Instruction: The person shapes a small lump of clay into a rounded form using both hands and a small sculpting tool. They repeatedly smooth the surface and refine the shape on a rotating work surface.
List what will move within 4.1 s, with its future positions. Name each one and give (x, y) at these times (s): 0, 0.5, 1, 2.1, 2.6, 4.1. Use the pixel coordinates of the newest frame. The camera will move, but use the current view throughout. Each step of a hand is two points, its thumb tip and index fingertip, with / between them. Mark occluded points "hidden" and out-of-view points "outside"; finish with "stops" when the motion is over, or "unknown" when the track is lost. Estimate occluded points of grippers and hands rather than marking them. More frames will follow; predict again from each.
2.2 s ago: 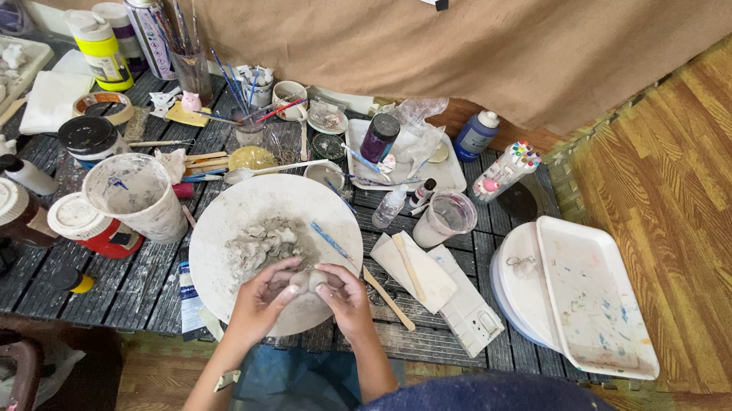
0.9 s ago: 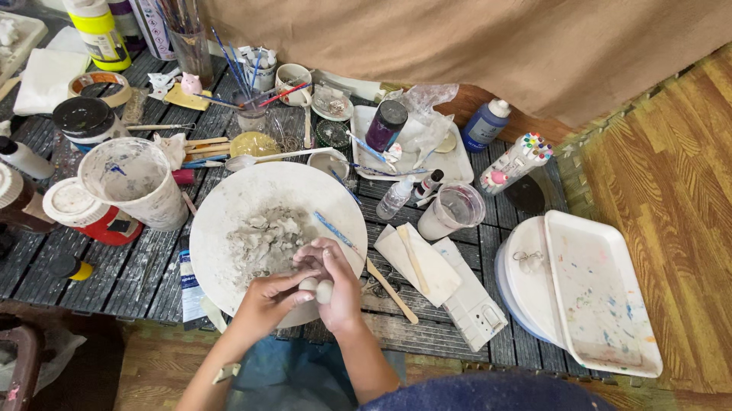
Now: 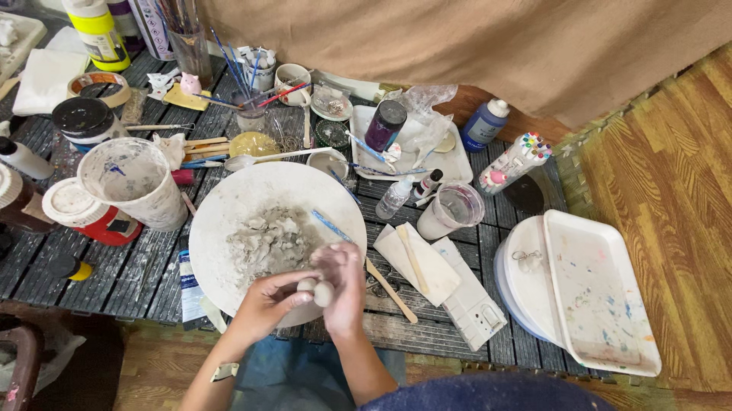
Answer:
two-lobed gray clay lump: (317, 291) (314, 277) (317, 275) (313, 279) stops
left hand: (309, 298)/(315, 272) (310, 290)/(310, 265) (305, 290)/(301, 250) (317, 298)/(307, 259) (311, 298)/(300, 265) (322, 307)/(308, 265)
right hand: (350, 258)/(330, 251) (328, 286)/(329, 268) (329, 281)/(331, 265) (318, 292)/(324, 269) (299, 300)/(322, 273) (314, 301)/(325, 273)

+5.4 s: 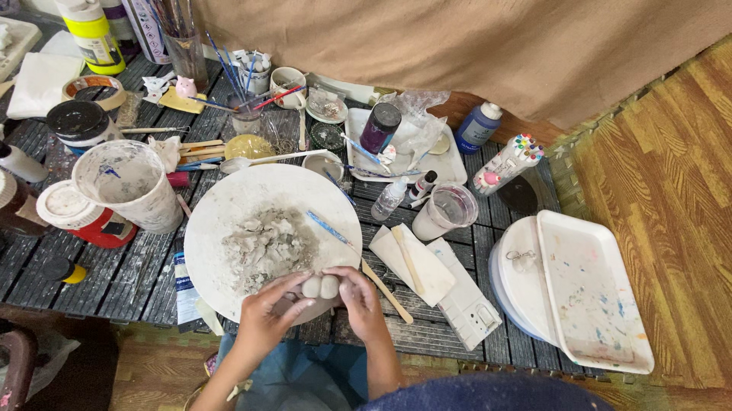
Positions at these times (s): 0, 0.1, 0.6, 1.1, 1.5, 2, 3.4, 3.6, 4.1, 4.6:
left hand: (309, 304)/(306, 273) (310, 303)/(308, 274) (301, 294)/(298, 263) (304, 289)/(300, 266) (302, 290)/(301, 268) (321, 292)/(323, 275) (331, 304)/(321, 273) (327, 303)/(318, 275) (314, 304)/(291, 269) (318, 305)/(302, 266)
right hand: (337, 283)/(328, 272) (338, 273)/(328, 271) (328, 282)/(327, 264) (321, 284)/(323, 265) (318, 288)/(322, 267) (380, 264)/(350, 272) (333, 284)/(331, 272) (333, 284)/(328, 277) (327, 291)/(326, 275) (320, 294)/(324, 276)

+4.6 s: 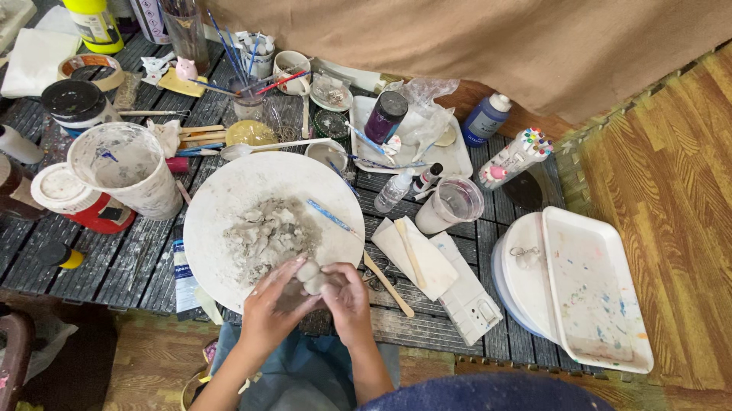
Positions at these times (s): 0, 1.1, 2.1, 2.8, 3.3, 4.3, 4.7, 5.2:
left hand: (317, 298)/(301, 258) (310, 303)/(300, 267) (316, 303)/(298, 265) (309, 301)/(303, 272) (313, 306)/(309, 279) (308, 302)/(301, 272) (317, 302)/(308, 269) (316, 304)/(310, 275)
right hand: (318, 287)/(323, 268) (299, 302)/(321, 261) (312, 295)/(307, 278) (322, 295)/(323, 267) (338, 277)/(325, 269) (321, 294)/(320, 268) (322, 296)/(326, 269) (326, 291)/(327, 271)

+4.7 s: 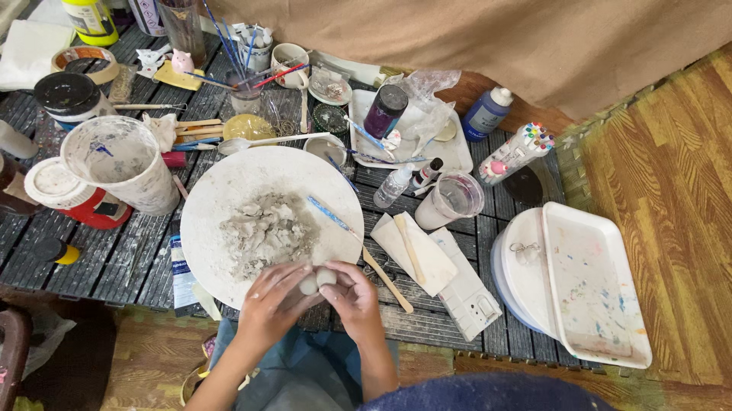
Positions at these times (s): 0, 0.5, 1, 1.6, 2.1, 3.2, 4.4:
left hand: (317, 298)/(308, 264) (316, 299)/(311, 270) (317, 301)/(308, 266) (306, 286)/(303, 262) (306, 288)/(306, 264) (313, 288)/(307, 253) (313, 296)/(296, 264)
right hand: (322, 291)/(326, 264) (326, 286)/(327, 266) (334, 279)/(326, 266) (325, 283)/(328, 267) (321, 286)/(326, 271) (328, 286)/(337, 270) (298, 299)/(314, 277)

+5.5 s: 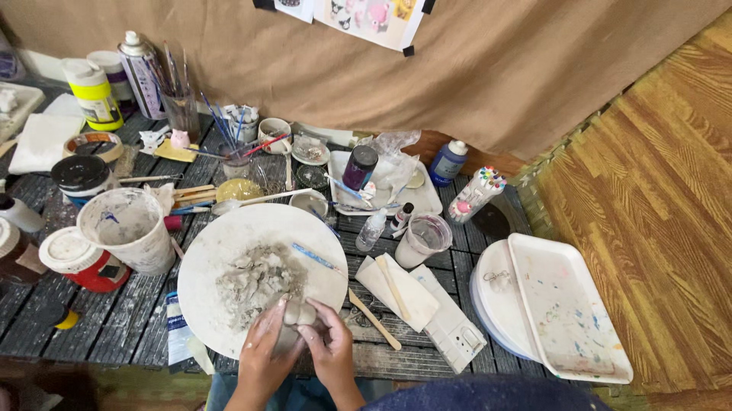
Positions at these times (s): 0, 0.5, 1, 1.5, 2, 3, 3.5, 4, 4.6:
two-lobed gray clay lump: (300, 313) (288, 321) (287, 322) (287, 322) (287, 325) (289, 315) stops
right hand: (301, 327)/(307, 301) (283, 340)/(298, 309) (282, 336)/(297, 309) (288, 344)/(295, 313) (306, 339)/(304, 319) (306, 330)/(305, 312) (306, 329)/(298, 313) (294, 335)/(306, 305) (289, 343)/(298, 324)

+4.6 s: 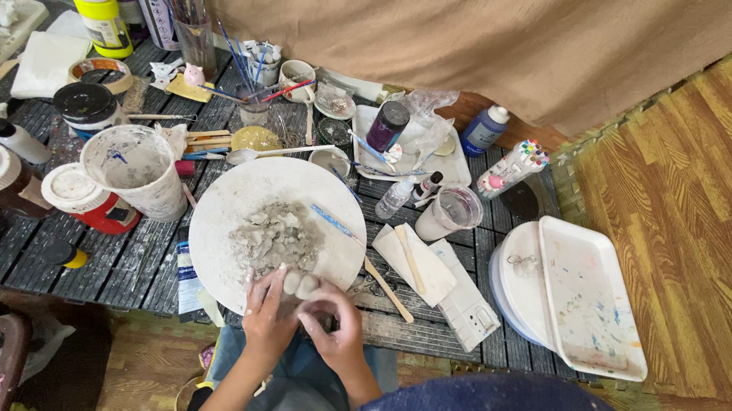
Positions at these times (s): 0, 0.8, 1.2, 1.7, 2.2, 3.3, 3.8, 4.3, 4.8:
two-lobed gray clay lump: (301, 284) (304, 298) (309, 296) (306, 301) (304, 294) (311, 301) (308, 301) (300, 297) (314, 289)
left hand: (307, 301)/(283, 269) (314, 308)/(297, 281) (311, 307)/(300, 282) (317, 313)/(298, 280) (318, 318)/(295, 271) (325, 331)/(307, 281) (321, 315)/(304, 284) (314, 304)/(291, 279) (317, 306)/(299, 276)
right hand: (302, 311)/(312, 293) (316, 300)/(323, 298) (308, 310)/(318, 297) (327, 293)/(319, 292) (321, 307)/(321, 294) (330, 298)/(316, 286) (322, 296)/(317, 293) (325, 303)/(313, 288) (322, 304)/(324, 276)

